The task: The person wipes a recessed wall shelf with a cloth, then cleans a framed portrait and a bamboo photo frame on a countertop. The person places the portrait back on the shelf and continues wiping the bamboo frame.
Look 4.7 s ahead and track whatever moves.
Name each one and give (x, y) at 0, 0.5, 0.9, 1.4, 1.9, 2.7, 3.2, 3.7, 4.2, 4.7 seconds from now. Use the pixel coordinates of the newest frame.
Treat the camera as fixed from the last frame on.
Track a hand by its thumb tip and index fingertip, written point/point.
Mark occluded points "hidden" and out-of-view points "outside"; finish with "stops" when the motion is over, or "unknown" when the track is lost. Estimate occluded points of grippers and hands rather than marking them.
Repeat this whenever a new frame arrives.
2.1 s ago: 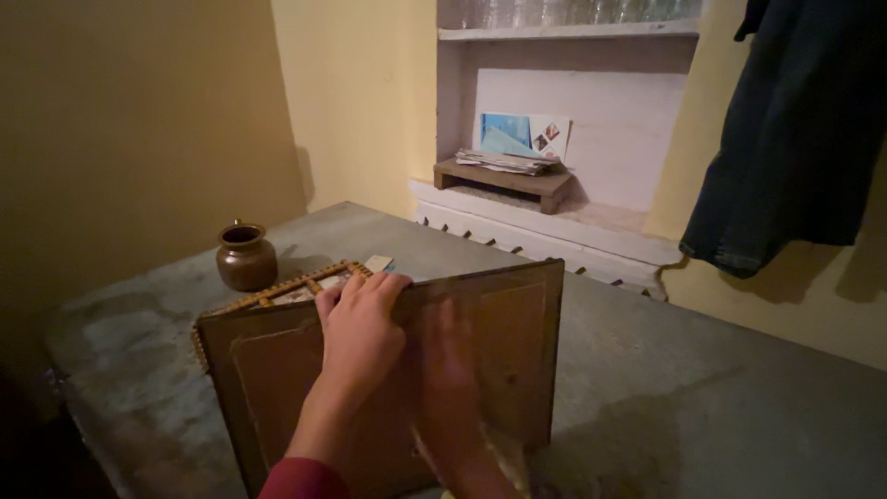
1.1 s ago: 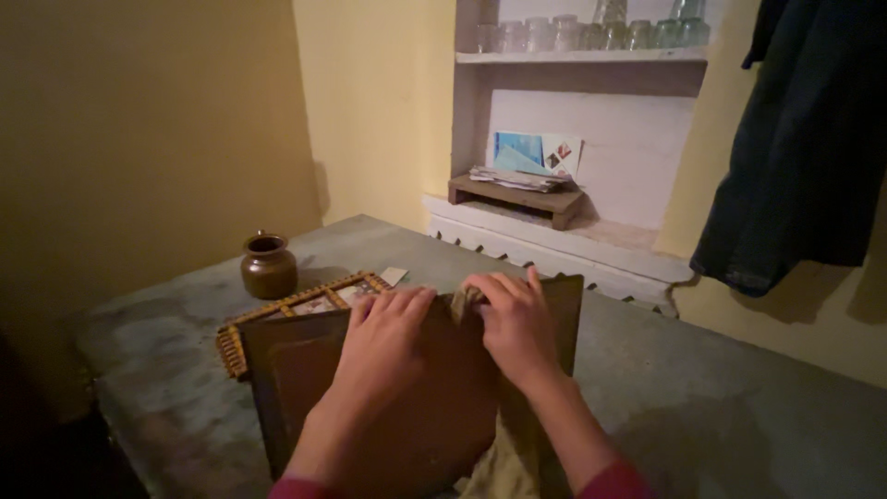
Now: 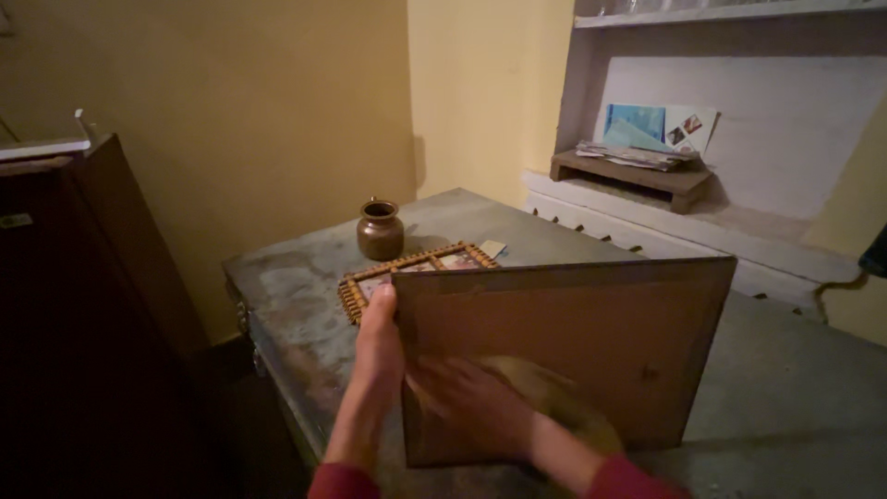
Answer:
dark-framed portrait: (554, 360) (555, 364) (557, 367) (579, 366) (621, 366) (582, 383) (573, 381) (573, 383) (578, 388) (578, 388)
khaki cleaning cloth: (547, 395) (604, 472) (601, 477) (679, 463) (750, 498) outside outside outside outside (801, 484)
left hand: (383, 287)/(410, 275) (390, 283)/(409, 284) (384, 288)/(411, 282) (395, 296)/(407, 281) (442, 306)/(466, 335) (463, 410)/(457, 390) (460, 408)/(447, 394) (470, 416)/(469, 390) (584, 467)/(596, 438) (711, 394)/(731, 380)
right hand: (443, 417)/(411, 382) (563, 331)/(595, 282) (586, 408)/(547, 379) (803, 334)/(734, 353) (805, 399)/(816, 420) (728, 439)/(731, 450) (745, 451)/(729, 463) (690, 454)/(685, 440) outside/(672, 487) (871, 485)/(854, 466)

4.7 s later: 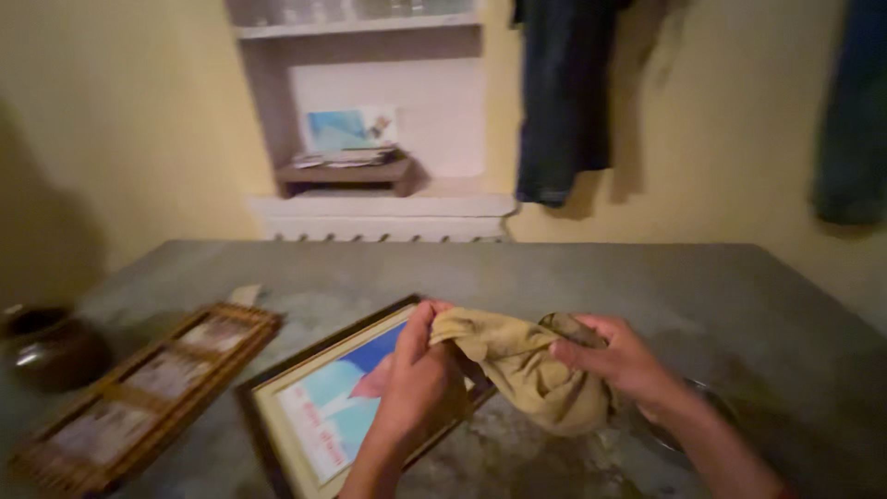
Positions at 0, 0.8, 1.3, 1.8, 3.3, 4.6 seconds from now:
khaki cleaning cloth: (527, 367) outside outside outside outside (673, 276)
left hand: (457, 337)/(465, 319) outside outside outside outside (674, 273)/(651, 259)
right hand: (555, 344)/(544, 335) outside outside outside unknown

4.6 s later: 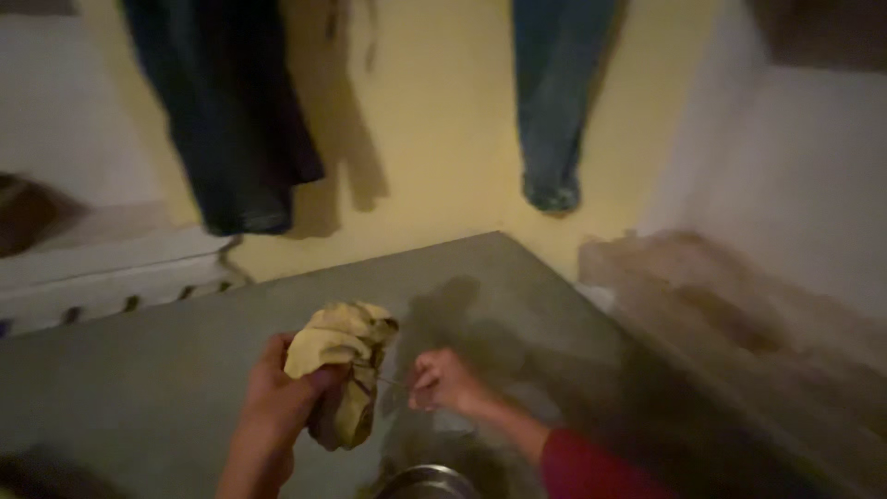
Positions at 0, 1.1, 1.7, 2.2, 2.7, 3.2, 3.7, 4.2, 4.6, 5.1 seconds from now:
khaki cleaning cloth: (344, 363) (539, 257) outside outside (812, 138) (769, 146) (798, 155) outside outside outside
left hand: (338, 365)/(318, 343) (519, 288)/(511, 231) outside outside (781, 125)/(791, 101) (756, 150)/(757, 127) (779, 154)/(774, 130) outside outside outside
right hand: (414, 398)/(414, 389) (579, 259)/(543, 238) outside outside outside outside unknown

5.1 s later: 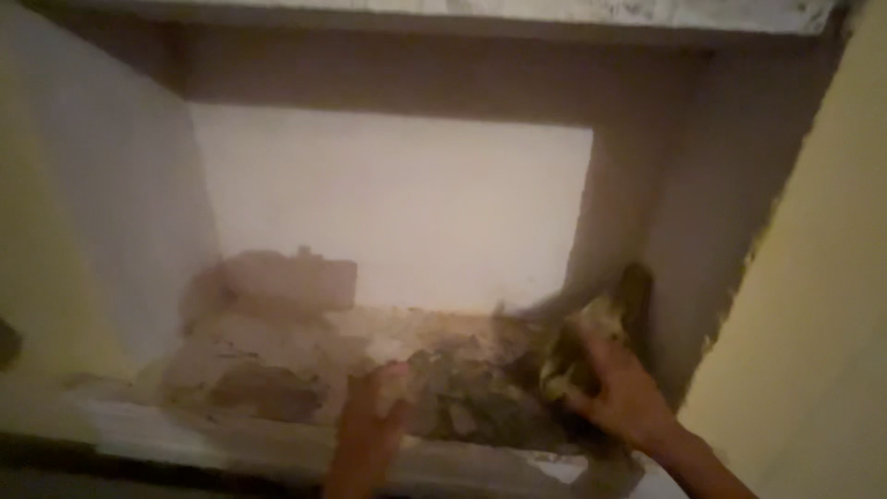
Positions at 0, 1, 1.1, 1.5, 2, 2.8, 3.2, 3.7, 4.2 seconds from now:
khaki cleaning cloth: (589, 349) (645, 412) (580, 397) (572, 294) (376, 322) (440, 384) (459, 318) (262, 338) (263, 268)
left hand: (407, 398)/(399, 367) (307, 442)/(294, 413) (306, 442)/(294, 412) (300, 432)/(284, 404) (300, 416)/(284, 388) (266, 414)/(244, 391) (176, 453)/(154, 438) (191, 416)/(184, 393) (168, 402)/(151, 402)
right hand: (559, 386)/(576, 311) (607, 440)/(628, 385) (560, 449)/(568, 403) (580, 329)/(603, 275) (360, 343)/(354, 309) (409, 416)/(411, 382) (463, 325)/(475, 279) (250, 365)/(256, 337) (245, 300)/(236, 269)

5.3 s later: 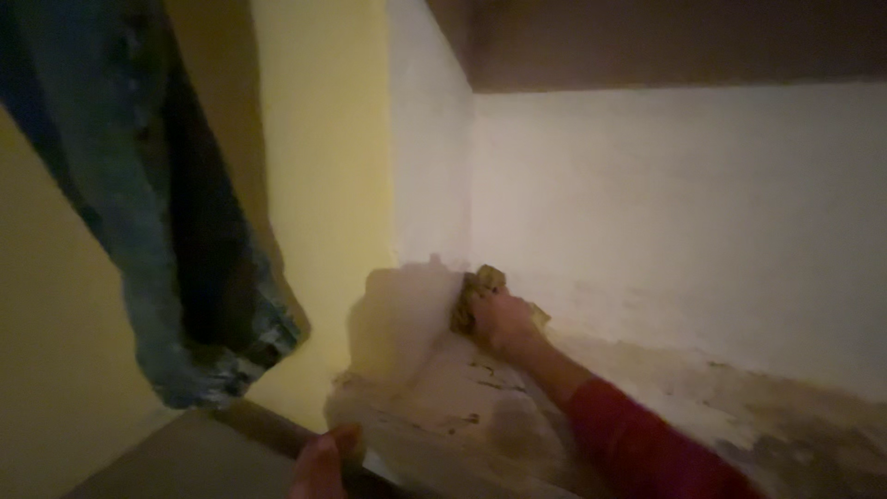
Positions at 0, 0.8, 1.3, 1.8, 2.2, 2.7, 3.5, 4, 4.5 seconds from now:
khaki cleaning cloth: (485, 298) (467, 412) (505, 387) (626, 270) (858, 48) (614, 49) (493, 294) outside (769, 411)
left hand: (327, 435)/(344, 426) (242, 489)/(282, 484) (506, 464)/(487, 379) (519, 363)/(512, 316) (432, 224)/(437, 172) (434, 192)/(451, 135) (432, 213)/(445, 149) (521, 339)/(493, 300) (631, 419)/(603, 391)
right hand: (470, 324)/(467, 301) (395, 494)/(370, 467) (517, 348)/(474, 321) (632, 293)/(633, 244) (736, 91)/(811, 43) (532, 103)/(550, 53) (508, 310)/(498, 290) outside (810, 463)/(790, 428)

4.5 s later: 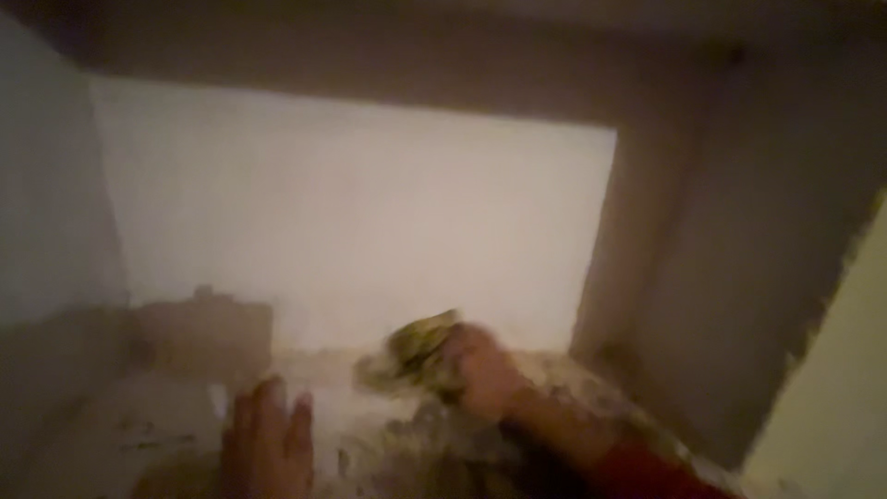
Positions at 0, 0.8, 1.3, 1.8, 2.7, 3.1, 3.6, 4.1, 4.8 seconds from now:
khaki cleaning cloth: (423, 353) (359, 366) (468, 347) (647, 431) outside (660, 496) outside (599, 447) (605, 360)
left hand: (303, 407)/(275, 386) (287, 392)/(270, 378) (278, 408)/(267, 400) (368, 426)/(356, 411) (573, 463)/(530, 410) (570, 463)/(534, 425) (544, 457)/(527, 438) (523, 452)/(502, 433) (510, 463)/(474, 431)
right hand: (451, 386)/(438, 362) (337, 409)/(350, 374) (459, 372)/(470, 348) (640, 399)/(626, 353) outside outside outside (604, 459)/(617, 407) (571, 399)/(577, 370)

